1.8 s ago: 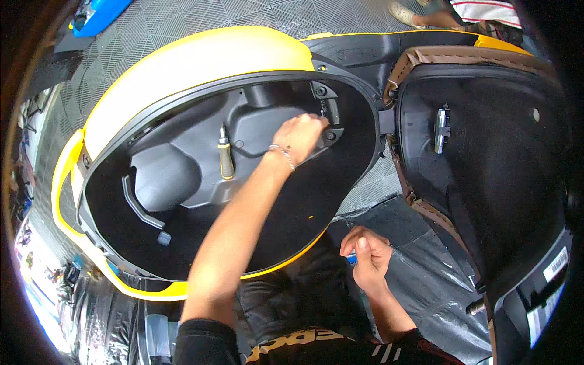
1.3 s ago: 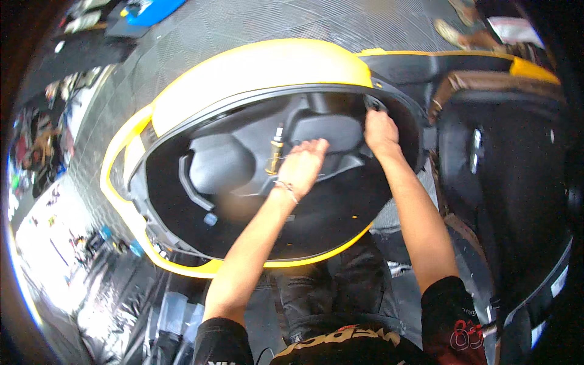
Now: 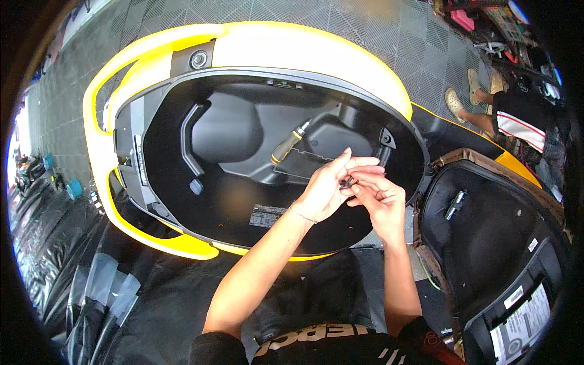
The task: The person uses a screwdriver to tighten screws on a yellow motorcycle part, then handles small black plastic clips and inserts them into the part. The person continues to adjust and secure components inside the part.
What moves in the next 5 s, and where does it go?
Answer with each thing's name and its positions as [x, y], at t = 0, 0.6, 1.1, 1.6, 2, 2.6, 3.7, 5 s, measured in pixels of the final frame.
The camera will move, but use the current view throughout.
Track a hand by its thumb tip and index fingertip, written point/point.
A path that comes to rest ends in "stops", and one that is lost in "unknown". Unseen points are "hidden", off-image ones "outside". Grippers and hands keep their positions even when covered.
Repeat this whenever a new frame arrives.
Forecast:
bunch of small black plastic clips: [346, 182] [305, 173] [295, 189] [311, 193] [326, 204] [316, 216] hidden hidden
small black plastic clip: hidden hidden hidden hidden hidden hidden [305, 206] [282, 235]
left hand: [346, 150]/[374, 162] [301, 147]/[328, 154] [289, 165]/[315, 169] [312, 173]/[330, 175] [327, 182]/[344, 195] [318, 201]/[331, 198] [294, 220]/[285, 185] [272, 244]/[268, 224]
right hand: [355, 188]/[353, 174] [390, 166]/[389, 159] [378, 154]/[379, 154] [360, 183]/[366, 181] [388, 165]/[386, 164] [325, 222]/[325, 208] [312, 215]/[309, 205] [291, 239]/[285, 231]

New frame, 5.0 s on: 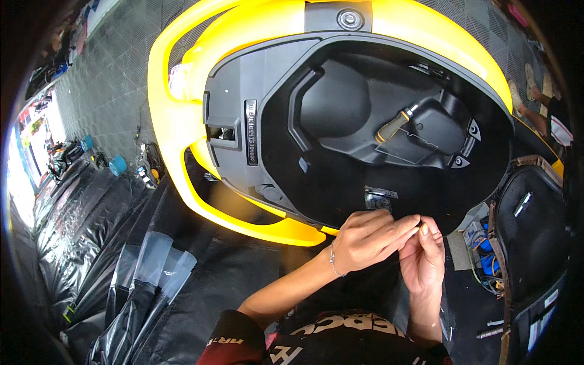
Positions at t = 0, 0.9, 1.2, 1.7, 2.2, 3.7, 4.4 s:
small black plastic clip: [420, 224] [341, 210] [345, 208] hidden hidden hidden hidden
small black plastic clip: hidden hidden hidden hidden hidden [433, 235] [429, 252]
left hand: [407, 232]/[415, 214] [298, 259]/[306, 241] [296, 245]/[303, 228] [293, 243]/[296, 229] [286, 241]/[299, 225] [431, 241]/[432, 221] [425, 255]/[425, 247]
right hand: [425, 228]/[419, 220] [345, 210]/[344, 206] [352, 205]/[348, 203] [350, 209]/[350, 206] [344, 240]/[344, 210] [440, 239]/[437, 234] [433, 253]/[433, 245]

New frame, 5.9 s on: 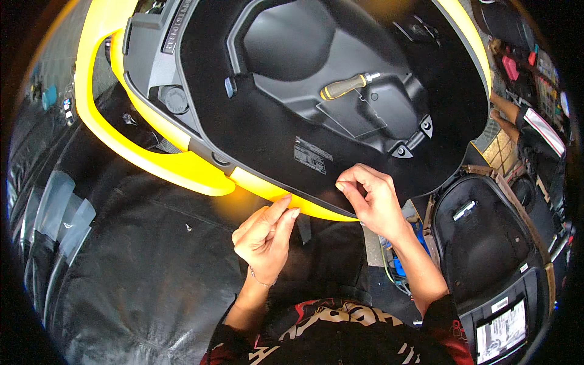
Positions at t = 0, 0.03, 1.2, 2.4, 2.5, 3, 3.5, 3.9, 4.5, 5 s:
small black plastic clip: hidden hidden hidden [422, 237] [422, 238] [417, 250] [397, 203] hidden hidden hidden
left hand: [291, 210]/[284, 195] [293, 211]/[286, 196] [343, 171]/[353, 151] [413, 247]/[431, 225] [415, 251]/[433, 228] [402, 262]/[419, 248] [388, 235]/[403, 214] [319, 131]/[318, 112] [321, 130]/[319, 110] [296, 122]/[318, 106]
right hand: [341, 184]/[344, 183] [343, 186]/[345, 185] [403, 216]/[408, 206] [420, 241]/[423, 231] [420, 241]/[423, 233] [418, 251]/[416, 247] [403, 204]/[404, 203] [395, 198]/[395, 194] [397, 198]/[395, 195] [401, 200]/[394, 186]

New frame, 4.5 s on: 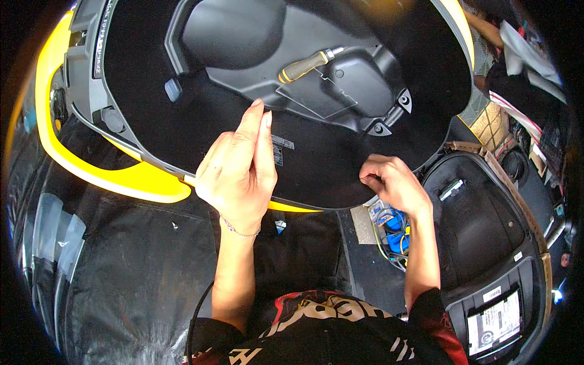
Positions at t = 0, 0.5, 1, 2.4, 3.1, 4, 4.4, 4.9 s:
small black plastic clip: hidden hidden hidden [313, 192] [291, 186] outside outside outside
left hand: [264, 121]/[254, 101] [219, 123]/[252, 97] [280, 111]/[325, 107] [301, 191]/[318, 173] [273, 187]/[284, 170] [203, 175]/[193, 135] [170, 157]/[167, 132] [160, 161]/[156, 134]
right hand: [372, 182]/[370, 178] [373, 186]/[364, 171] [313, 163]/[312, 141] [321, 199]/[317, 184] [293, 193]/[291, 184] outside outside outside

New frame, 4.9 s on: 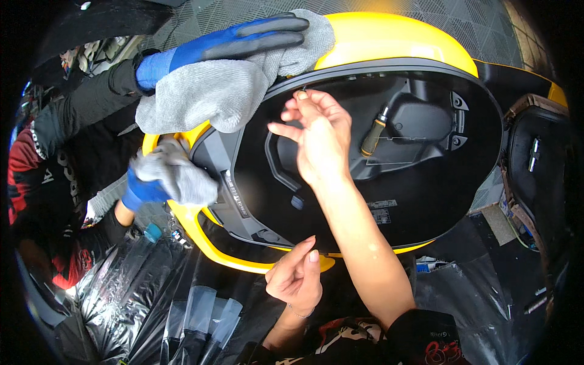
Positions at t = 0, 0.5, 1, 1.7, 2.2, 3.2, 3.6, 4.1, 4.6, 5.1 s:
left hand: [311, 251]/[304, 239] [309, 248]/[303, 236] [303, 243]/[296, 230] [309, 241]/[301, 228] [310, 245]/[302, 231] [352, 211]/[380, 179] [414, 216]/[422, 183] [432, 230]/[435, 214] [443, 236]/[443, 218] [429, 232]/[435, 222]
right hand: [301, 91]/[295, 94] [315, 95]/[316, 96] [314, 91]/[309, 95] [319, 89]/[312, 91] [310, 91]/[306, 90] [392, 239]/[390, 228] [433, 228]/[436, 220] [445, 228]/[443, 215] [447, 232]/[446, 221] [441, 234]/[439, 219]

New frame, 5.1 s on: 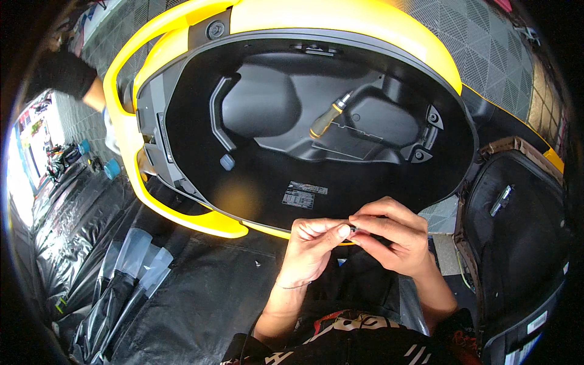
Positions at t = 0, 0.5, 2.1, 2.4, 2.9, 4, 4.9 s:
small black plastic clip: [352, 228] [341, 197] hidden hidden hidden hidden hidden
small black plastic clip: hidden hidden hidden hidden hidden [329, 214] [322, 226]
left hand: [343, 230]/[353, 222] [333, 204]/[343, 196] [266, 187]/[268, 184] [266, 185]/[269, 182] [258, 174]/[261, 171] [323, 222]/[325, 204] [324, 234]/[319, 220]
right hand: [354, 237]/[354, 219] [353, 203]/[355, 198] [361, 69]/[361, 71] [362, 63]/[386, 84] [422, 138]/[422, 138] [335, 222]/[333, 212] [329, 228]/[319, 226]

